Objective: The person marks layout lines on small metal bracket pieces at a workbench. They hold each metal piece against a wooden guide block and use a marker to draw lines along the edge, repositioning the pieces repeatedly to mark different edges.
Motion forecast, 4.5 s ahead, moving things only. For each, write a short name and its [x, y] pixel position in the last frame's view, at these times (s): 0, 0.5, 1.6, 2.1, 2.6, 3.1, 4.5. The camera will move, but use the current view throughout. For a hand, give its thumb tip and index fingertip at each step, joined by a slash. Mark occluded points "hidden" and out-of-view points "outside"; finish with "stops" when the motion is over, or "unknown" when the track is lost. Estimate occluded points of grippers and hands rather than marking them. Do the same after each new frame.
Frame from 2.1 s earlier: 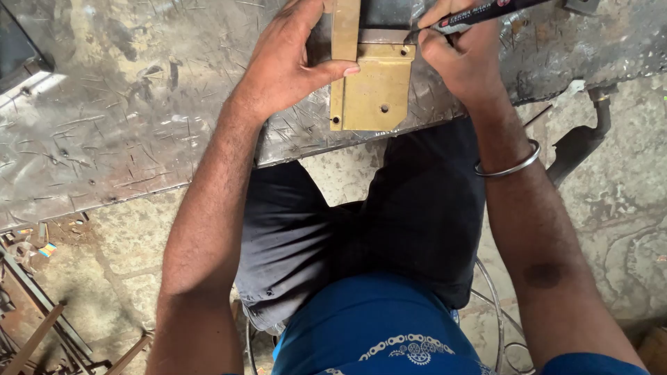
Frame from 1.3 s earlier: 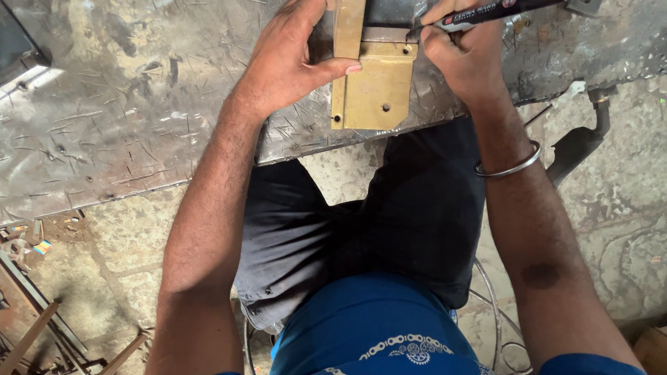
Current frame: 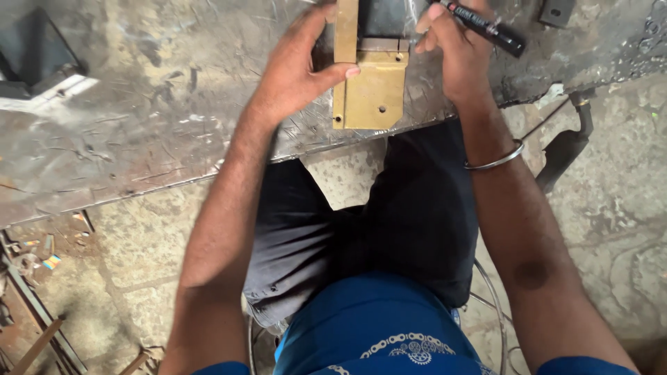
black permanent marker: [479, 25] [483, 18] [457, 22] [452, 31] [469, 13] [414, 30] [412, 58]
yellow template bracket with upright post: [368, 89] [378, 87] [361, 86] [361, 86] [361, 86] [361, 86] [367, 71]
dark steel bracket with upright post: [381, 23] [394, 10] hidden outside stops
left hand: [359, 70]/outside outside unknown
right hand: [435, 9]/[434, 12] outside [421, 8]/outside [418, 10]/outside outside [388, 14]/outside [378, 58]/[394, 8]

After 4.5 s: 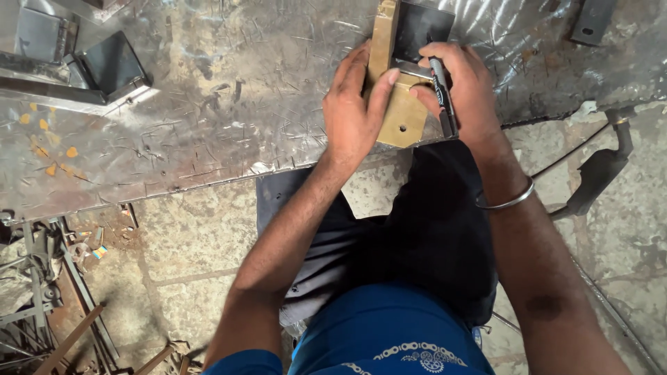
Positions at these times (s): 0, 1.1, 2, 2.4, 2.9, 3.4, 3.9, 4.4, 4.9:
dark steel bracket with upright post: [422, 33] [419, 38] [419, 40] [421, 35] [407, 43] [382, 34] [397, 37] [415, 34] [414, 31]
left hand: [391, 70]/[371, 41] [395, 62]/[368, 58] [386, 93]/[366, 60] [383, 88]/[387, 23] [392, 97]/[368, 41] [389, 91]/[357, 66] [390, 90]/[361, 69] [392, 101]/[367, 74] [389, 94]/[367, 73]

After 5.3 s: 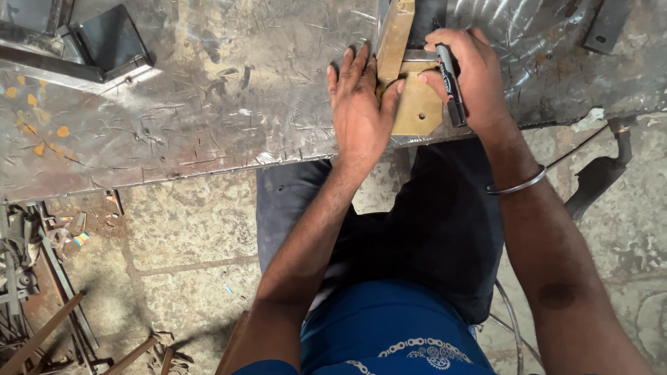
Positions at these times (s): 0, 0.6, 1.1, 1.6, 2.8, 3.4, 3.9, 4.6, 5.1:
black permanent marker: [449, 82] [451, 83] [457, 81] [462, 81] [447, 91] [443, 102] [428, 103] [427, 83] [520, 51]
yellow template bracket with upright post: [411, 97] [411, 98] [412, 103] [417, 103] [411, 108] [413, 117] [409, 116] [408, 105] [410, 101]
dark steel bracket with upright post: [424, 24] [426, 25] [404, 28] [414, 17] [411, 25] [406, 29] [407, 29] [422, 32] [426, 42]
left hand: [399, 84]/[374, 58] [400, 81]/[373, 58] [402, 90]/[368, 51] [405, 88]/[375, 57] [408, 96]/[398, 33] [399, 105]/[369, 66] [405, 95]/[376, 64] [401, 97]/[398, 34] [400, 95]/[395, 35]
right hand: [421, 78]/[435, 42] [419, 79]/[434, 38] [424, 79]/[438, 44] [423, 79]/[443, 51] [417, 86]/[432, 47] [423, 85]/[438, 54] [412, 89]/[429, 52] [408, 79]/[423, 38] [472, 63]/[472, 52]

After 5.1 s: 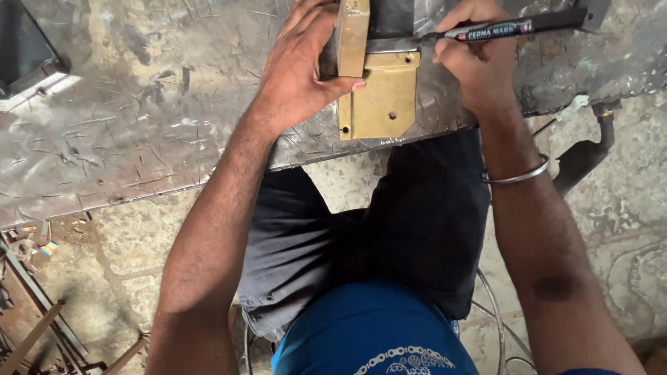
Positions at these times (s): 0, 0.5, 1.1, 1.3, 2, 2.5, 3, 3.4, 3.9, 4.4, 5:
black permanent marker: [500, 29] [496, 19] [494, 34] [495, 29] [426, 86] [409, 94] [416, 96] [407, 95] [408, 91] [405, 90] [411, 89]
yellow template bracket with upright post: [376, 94] [377, 96] [374, 96] [374, 97] [376, 103] [373, 113] [382, 114] [377, 112] [382, 111] [380, 105] [385, 104]
dark steel bracket with upright post: [390, 22] [392, 23] [391, 27] [392, 29] [390, 47] [364, 18] [363, 28] [360, 45] [391, 37] [396, 13] [403, 7]
left hand: [365, 86]/[353, 14] [366, 88]/[352, 12] [363, 91]/[350, 11] [364, 92]/[349, 10] [366, 89]/[352, 15] [371, 101]/[330, 33] [367, 94]/[340, 63] [367, 91]/[339, 63] [367, 88]/[343, 57] [368, 88]/[356, 63] [371, 91]/[352, 66]
right hand: [446, 44]/[445, 30] [444, 41]/[442, 34] [446, 30]/[439, 21] [442, 36]/[437, 30] [384, 80]/[413, 29] [368, 82]/[392, 44] [374, 85]/[401, 45] [369, 84]/[386, 42] [385, 84]/[391, 49] [376, 82]/[392, 36] [385, 80]/[401, 32]

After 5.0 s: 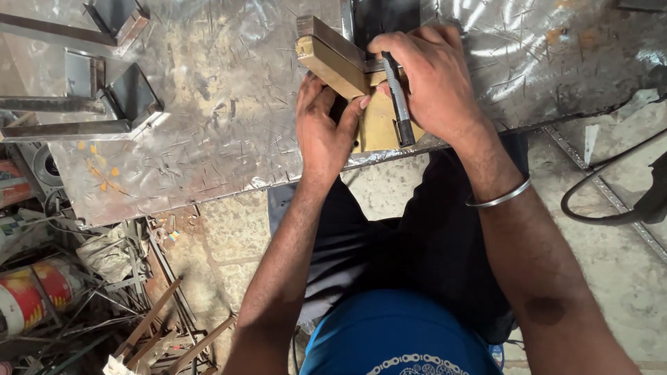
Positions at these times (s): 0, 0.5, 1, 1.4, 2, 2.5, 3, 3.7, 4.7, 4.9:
black permanent marker: [397, 97] [392, 93] [469, 58] [468, 86] [545, 93] [522, 96] [476, 97] [458, 100] [477, 55] [478, 54]
yellow template bracket with upright post: [378, 112] [371, 110] [368, 113] [378, 111] [375, 103] [369, 107] [375, 126] stops
dark steel bracket with upright post: [384, 23] [375, 23] [371, 38] [375, 29] [370, 20] [363, 25] [382, 64] [384, 77] [382, 71] [383, 70]
left hand: [367, 101]/[349, 81] [361, 102]/[338, 38] [354, 107]/[338, 44] [359, 109]/[340, 44] [354, 100]/[347, 52] [348, 105]/[339, 58] [357, 120]/[340, 66] [361, 118]/[345, 64] [360, 124]/[341, 67] [361, 124]/[343, 64]
right hand: [375, 90]/[375, 48] [369, 90]/[371, 51] [430, 39]/[445, 19] [429, 66]/[445, 47] [528, 55]/[519, 43] [479, 64]/[483, 63] [440, 79]/[448, 67] [430, 83]/[436, 70] [428, 84]/[428, 81] [427, 85]/[427, 81]

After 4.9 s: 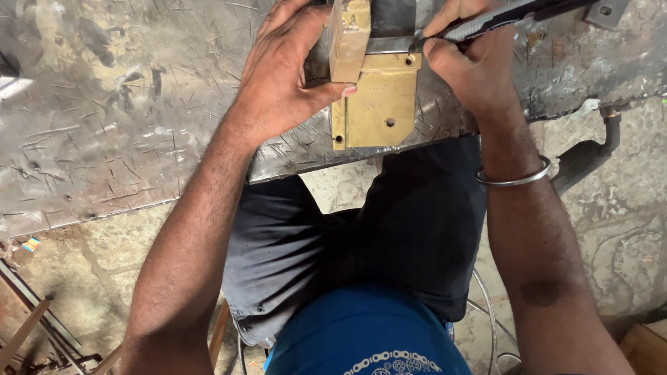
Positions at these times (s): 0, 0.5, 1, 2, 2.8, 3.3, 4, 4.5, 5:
black permanent marker: [502, 16] [502, 19] [497, 17] [497, 17] [501, 18] [494, 22] [505, 19] [499, 46] hidden
yellow template bracket with upright post: [373, 99] [371, 101] [371, 101] [370, 101] [371, 102] [371, 104] [371, 104] [386, 91] [388, 88]
dark steel bracket with upright post: [392, 21] [392, 22] [391, 24] [393, 25] [393, 27] [394, 29] [392, 32] [400, 38] [398, 42]
left hand: [351, 90]/[341, 5] [351, 93]/[339, 11] [351, 92]/[341, 4] [353, 93]/outside [353, 95]/[339, 1] [353, 96]/[341, 4] [352, 94]/[341, 6] [366, 75]/[347, 27] [377, 69]/[355, 39]
right hand: [434, 47]/[436, 42] [430, 49]/[433, 42] [427, 43]/[429, 33] [431, 45]/[430, 43] [423, 37]/[430, 37] [428, 47]/[430, 37] [436, 27]/[439, 31] [451, 21]/[446, 36] unknown

